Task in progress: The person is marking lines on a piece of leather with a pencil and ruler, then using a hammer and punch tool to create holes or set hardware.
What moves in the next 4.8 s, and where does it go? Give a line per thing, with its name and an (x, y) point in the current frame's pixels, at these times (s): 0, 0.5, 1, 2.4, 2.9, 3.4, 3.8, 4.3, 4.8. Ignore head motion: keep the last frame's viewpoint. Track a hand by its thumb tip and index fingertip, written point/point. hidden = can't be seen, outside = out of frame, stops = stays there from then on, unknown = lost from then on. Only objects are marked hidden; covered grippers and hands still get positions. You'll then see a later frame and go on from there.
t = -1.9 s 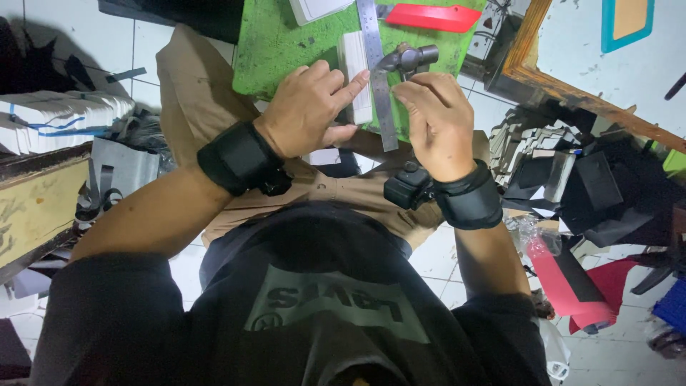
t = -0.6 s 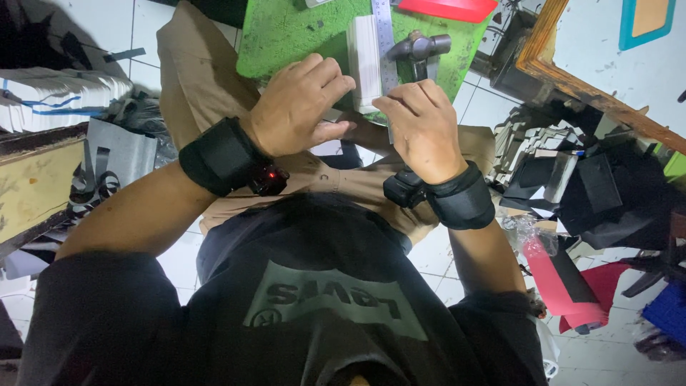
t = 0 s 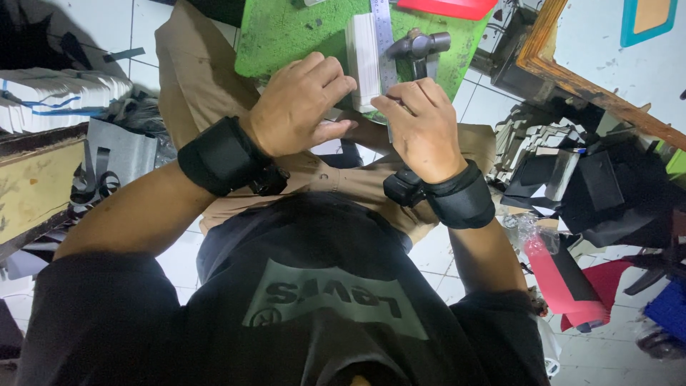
left hand: (348, 127)/(351, 86) (349, 128)/(350, 89) (347, 128)/(350, 91) (351, 124)/(353, 100) (353, 124)/(350, 99) (359, 115)/(358, 104) stops

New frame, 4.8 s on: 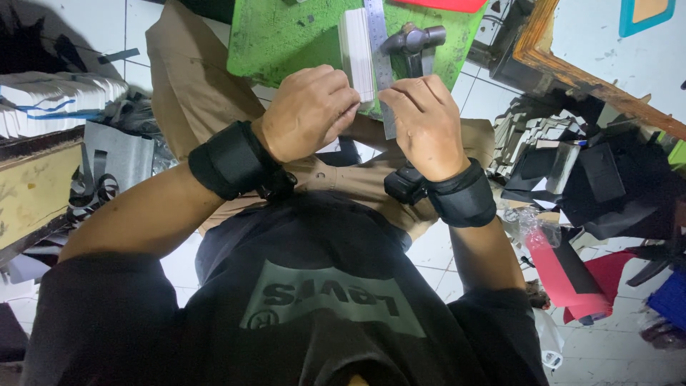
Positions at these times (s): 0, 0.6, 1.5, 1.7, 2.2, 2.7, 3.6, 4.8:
left hand: (355, 113)/(353, 103) (355, 114)/(353, 103) (356, 115)/(354, 103) (356, 115)/(354, 104) (354, 115)/(353, 103) (331, 111)/(330, 103) (329, 112)/(326, 104) (357, 115)/(355, 104)

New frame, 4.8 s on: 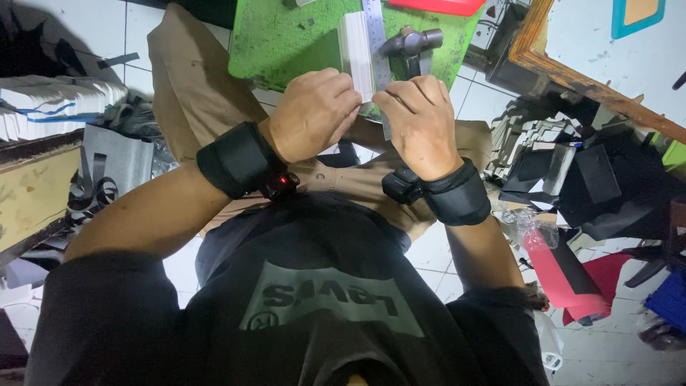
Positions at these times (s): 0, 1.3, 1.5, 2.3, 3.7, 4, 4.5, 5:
ball-peen hammer with black handle: (412, 50) (410, 55) (409, 54) (396, 108) (386, 111) (385, 110) (394, 105) (419, 71)
right hand: (389, 109)/(377, 95) (405, 97)/(423, 67) (402, 103)/(420, 71) (409, 144)/(414, 107) (409, 146)/(409, 104) (407, 145)/(409, 102) (411, 144)/(413, 100) (428, 112)/(430, 75)

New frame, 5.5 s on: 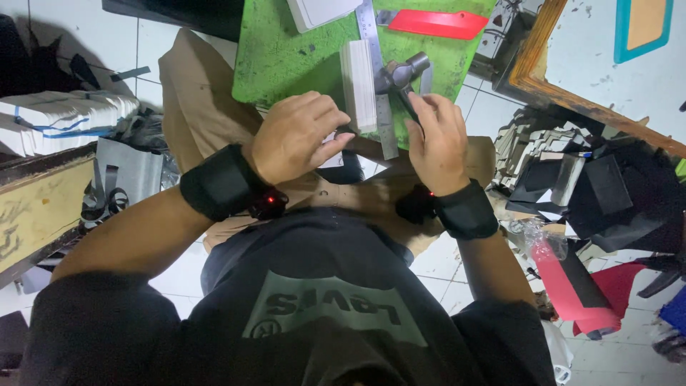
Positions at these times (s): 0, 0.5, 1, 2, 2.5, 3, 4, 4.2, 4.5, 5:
ball-peen hammer with black handle: (404, 83) (402, 85) (402, 85) (402, 85) (403, 85) (390, 136) (417, 90) (406, 81) stops
small thin metal punch blade: hidden (365, 136) (366, 137) (366, 127) (365, 127) (364, 126) (375, 123) (366, 126) stops
left hand: (348, 140)/(342, 124) (356, 146)/(355, 130) (356, 146)/(359, 134) (357, 138)/(358, 127) (355, 136)/(356, 127) stops
right hand: (411, 123)/(413, 94) (375, 142)/(376, 125) (380, 135)/(373, 129) (381, 133)/(373, 124) (411, 118)/(420, 94) (412, 166)/(411, 129) (421, 120)/(425, 88) (412, 110)/(415, 83) (399, 126)/(393, 103) (375, 125)/(371, 119)

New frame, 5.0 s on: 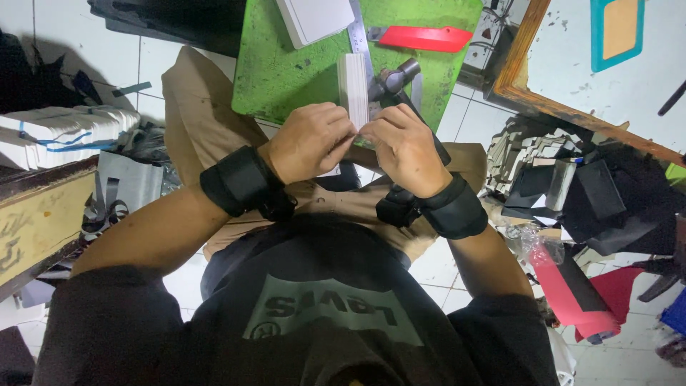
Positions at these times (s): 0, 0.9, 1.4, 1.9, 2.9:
narrow stack of white cards: (354, 92) (353, 100) (355, 104) (353, 106) (365, 98)
small thin metal punch blade: (358, 134) (370, 129) (377, 126) (419, 83) (419, 76)
left hand: (351, 143)/(348, 135) (340, 123)/(371, 101) (344, 106)/(368, 99) (351, 108)/(365, 105) (352, 103)/(362, 85)
right hand: (369, 136)/(364, 130) (374, 146)/(359, 132) (381, 141)/(369, 132) (427, 88)/(426, 83) (416, 88)/(420, 74)

